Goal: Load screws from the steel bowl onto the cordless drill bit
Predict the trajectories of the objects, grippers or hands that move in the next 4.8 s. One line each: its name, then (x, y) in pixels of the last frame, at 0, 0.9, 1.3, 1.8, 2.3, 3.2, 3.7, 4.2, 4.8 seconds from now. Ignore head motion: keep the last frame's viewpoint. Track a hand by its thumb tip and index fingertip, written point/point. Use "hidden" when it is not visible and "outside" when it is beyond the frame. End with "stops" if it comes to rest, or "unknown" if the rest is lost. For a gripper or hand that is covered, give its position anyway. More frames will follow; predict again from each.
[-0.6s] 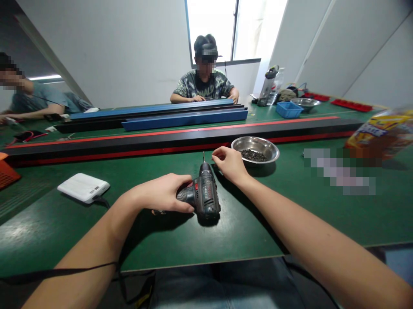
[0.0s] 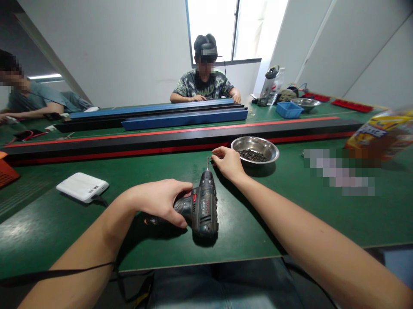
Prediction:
black cordless drill: (203, 209) (205, 211) (204, 212) (203, 211) (202, 210) (200, 183) stops
left hand: (185, 227)/(193, 202) (189, 228)/(198, 202) (188, 227)/(195, 203) (187, 227)/(195, 202) (186, 227)/(193, 202) (188, 193)/(186, 182) stops
right hand: (212, 156)/(210, 154) (210, 155)/(207, 155) (213, 150)/(208, 153) (211, 150)/(207, 154) (209, 152)/(205, 159) (207, 157)/(203, 159) stops

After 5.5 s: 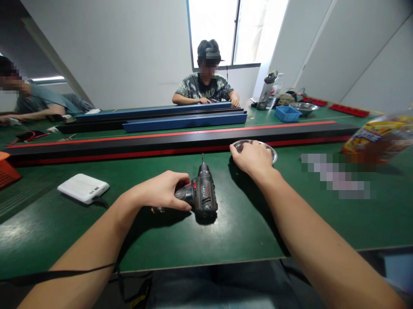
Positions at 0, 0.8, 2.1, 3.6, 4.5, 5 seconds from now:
black cordless drill: (203, 194) (203, 200) (203, 200) (202, 212) stops
left hand: (190, 210)/(186, 193) (189, 217)/(190, 196) (191, 217)/(190, 196) (185, 231)/(195, 202) stops
right hand: (231, 146)/(242, 152) (238, 149)/(240, 152) (235, 145)/(232, 139) (209, 158)/(209, 153) (215, 162)/(204, 159) (213, 164)/(205, 159)

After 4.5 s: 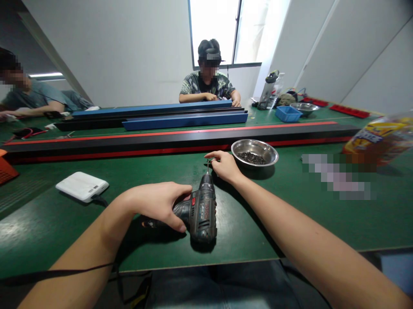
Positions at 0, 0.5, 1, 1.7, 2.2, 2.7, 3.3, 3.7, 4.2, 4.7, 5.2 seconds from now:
black cordless drill: (201, 213) (201, 213) (202, 214) (204, 200) (203, 187) (202, 184) (203, 184) (203, 187) (203, 198) stops
left hand: (184, 232)/(194, 203) (184, 232)/(194, 203) (184, 232)/(194, 203) (190, 214)/(187, 196) (193, 199)/(186, 186) (191, 196)/(187, 183) (192, 195)/(187, 185) (192, 199)/(186, 188) (190, 212)/(189, 196) stops
right hand: (215, 162)/(204, 159) (213, 164)/(204, 159) (214, 164)/(204, 159) (214, 161)/(209, 156) (210, 161)/(206, 160) (210, 161)/(205, 160) (210, 161)/(204, 161) (223, 147)/(220, 145) (242, 147)/(243, 153) (240, 152)/(239, 160) (247, 153)/(243, 147)

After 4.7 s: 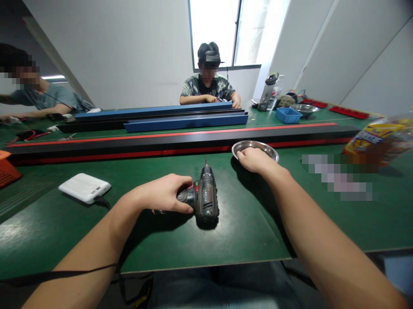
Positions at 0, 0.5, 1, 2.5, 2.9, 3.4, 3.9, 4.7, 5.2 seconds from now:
black cordless drill: (205, 198) (205, 198) (205, 198) (204, 207) (205, 186) (202, 187) (202, 189) (202, 201) (203, 206)
left hand: (192, 211)/(191, 196) (192, 211)/(192, 196) (192, 211)/(191, 196) (191, 222)/(188, 202) (195, 197)/(192, 184) (194, 196)/(197, 183) (193, 196)/(197, 182) (188, 214)/(189, 196) (187, 220)/(189, 199)
right hand: (240, 153)/(240, 161) (247, 154)/(243, 148) (244, 145)/(243, 144) (222, 162)/(214, 154) (216, 159)/(213, 155) (216, 159)/(213, 155) (216, 159)/(213, 155) (220, 160)/(214, 152) (216, 165)/(209, 153)

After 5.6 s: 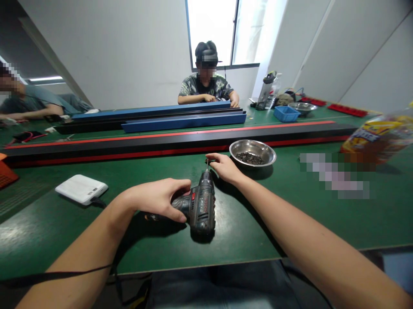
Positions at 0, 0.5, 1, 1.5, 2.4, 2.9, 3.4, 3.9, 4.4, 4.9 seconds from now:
black cordless drill: (201, 207) (201, 206) (201, 207) (201, 207) (201, 206) (202, 204) (202, 187) (201, 184) (201, 184) (202, 191)
left hand: (185, 221)/(187, 200) (186, 222)/(188, 200) (185, 221)/(189, 200) (186, 222)/(189, 199) (186, 221)/(189, 199) (187, 218)/(184, 197) (191, 199)/(185, 186) (191, 196)/(187, 184) (191, 196)/(186, 185) (191, 203)/(188, 190)
right hand: (212, 164)/(204, 157) (213, 163)/(204, 157) (212, 165)/(204, 158) (213, 165)/(204, 158) (213, 165)/(206, 154) (214, 161)/(208, 153) (213, 162)/(208, 155) (211, 163)/(207, 157) (210, 163)/(206, 157) (226, 144)/(227, 140)

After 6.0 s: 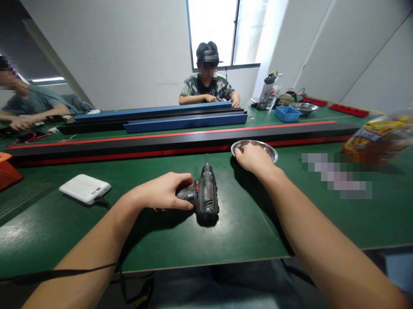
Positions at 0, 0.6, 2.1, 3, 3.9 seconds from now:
right hand: (238, 150)/(242, 157) (246, 150)/(241, 145) (245, 151)/(241, 146) (240, 146)/(238, 146) (234, 149)/(239, 158)

